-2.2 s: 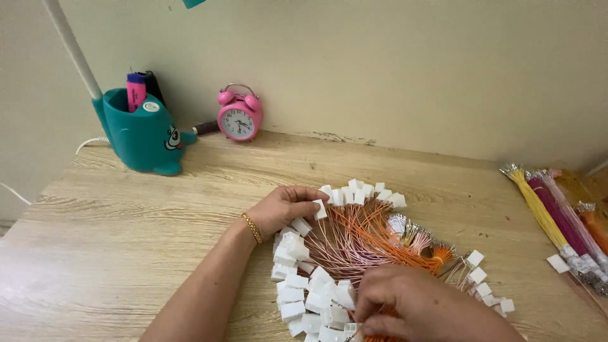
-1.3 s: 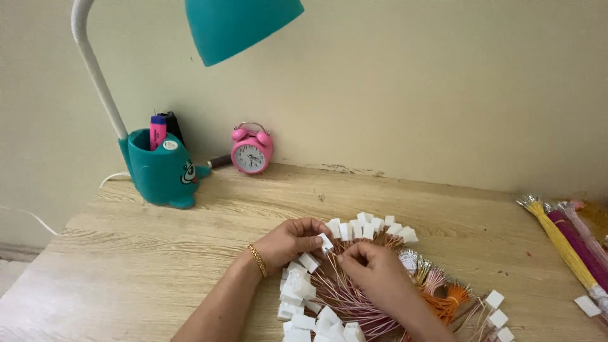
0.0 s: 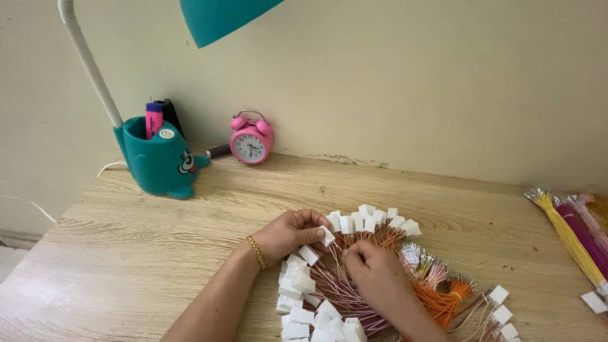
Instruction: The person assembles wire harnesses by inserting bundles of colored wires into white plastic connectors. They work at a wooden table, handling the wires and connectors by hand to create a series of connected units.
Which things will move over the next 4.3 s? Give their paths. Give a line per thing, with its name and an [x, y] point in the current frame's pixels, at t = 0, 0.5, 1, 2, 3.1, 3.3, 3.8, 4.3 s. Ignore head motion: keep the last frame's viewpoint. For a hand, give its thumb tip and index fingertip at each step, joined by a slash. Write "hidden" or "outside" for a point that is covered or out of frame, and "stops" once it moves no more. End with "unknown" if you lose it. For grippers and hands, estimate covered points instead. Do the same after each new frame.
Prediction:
white plastic connector with wires: [326, 236] [327, 236] [326, 235] [327, 237] [337, 237] [335, 236] [341, 235] [341, 235]
white plastic connector with wires: [309, 255] [309, 255] [309, 255] [309, 255] [309, 255] [315, 249] [331, 237] [331, 238]
right hand: [343, 252]/[342, 269] [344, 252]/[341, 268] [343, 254]/[341, 272] [337, 245]/[339, 262] [321, 263]/[327, 260] [326, 261]/[331, 268] [338, 248]/[340, 264] [364, 296]/[368, 306]

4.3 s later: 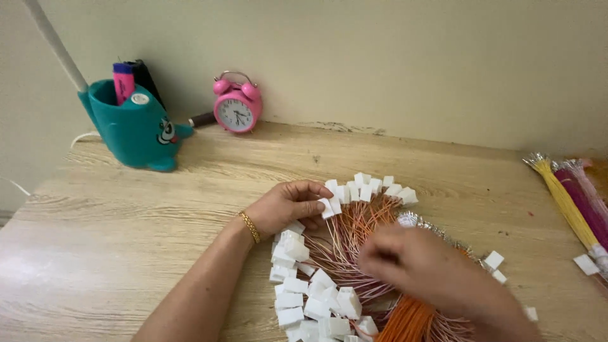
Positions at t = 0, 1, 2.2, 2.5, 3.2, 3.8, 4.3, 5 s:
thin orange wire: hidden [391, 317] [368, 318] [368, 318] [339, 227] [340, 223] stops
right hand: [361, 266]/[365, 275] [393, 311]/[396, 317] [373, 317]/[384, 322] [375, 317]/[380, 322] [341, 228]/[347, 245] [348, 234]/[349, 239] stops

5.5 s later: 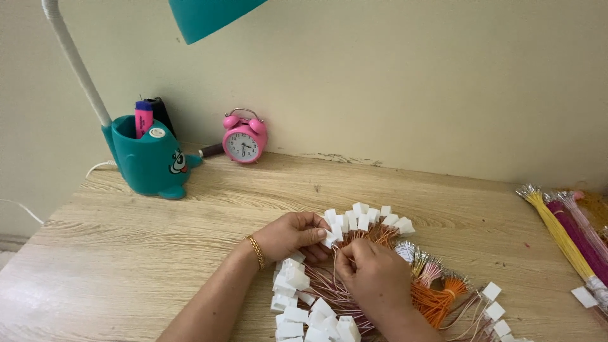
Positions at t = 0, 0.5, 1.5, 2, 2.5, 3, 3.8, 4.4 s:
left hand: [325, 234]/[326, 234] [326, 235]/[325, 236] [322, 234]/[322, 234] [324, 234]/[324, 233] [326, 233]/[327, 230] [320, 225]/[327, 225] [320, 218]/[327, 230] [307, 242]/[324, 233]
right hand: [347, 257]/[347, 265] [340, 250]/[342, 258] [335, 252]/[341, 258] [339, 252]/[340, 259] [319, 263]/[308, 256] [320, 270]/[327, 270] [336, 254]/[340, 263] [338, 254]/[342, 260]

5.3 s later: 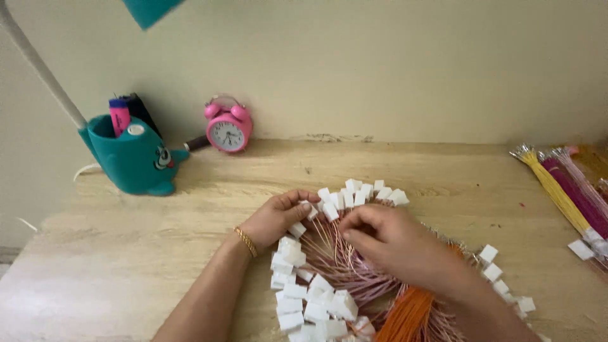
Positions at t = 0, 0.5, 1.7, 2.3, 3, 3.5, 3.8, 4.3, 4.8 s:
thin orange wire: hidden [364, 327] [328, 221] [327, 221] [324, 219] [322, 220] [320, 220] [323, 219] hidden
left hand: [311, 206]/[319, 202] [314, 206]/[320, 204] [316, 203]/[321, 207] [316, 203]/[319, 206] [317, 203]/[318, 211] [318, 203]/[316, 213] [319, 205]/[317, 216] [319, 205]/[318, 213] [318, 205]/[317, 208]
right hand: [345, 237]/[338, 244] [367, 328]/[366, 324] [333, 224]/[334, 232] [334, 228]/[337, 227] [332, 226]/[338, 226] [332, 225]/[331, 228] [324, 219]/[329, 222] [327, 220]/[329, 227] [311, 243]/[321, 244]

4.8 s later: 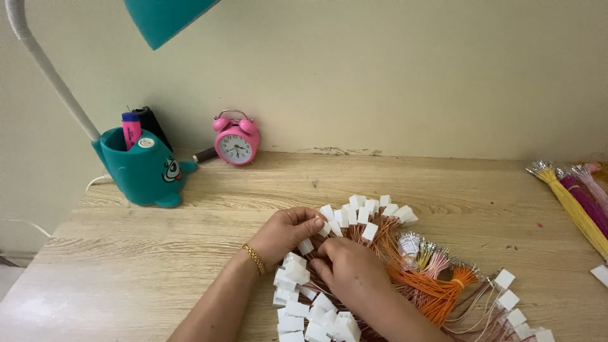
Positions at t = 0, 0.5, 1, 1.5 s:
white plastic connector with wires: [305, 246] [305, 246] [318, 229] [318, 231]
right hand: [315, 262]/[325, 263] [318, 255]/[324, 263] [327, 246]/[337, 261] [339, 241]/[333, 235]

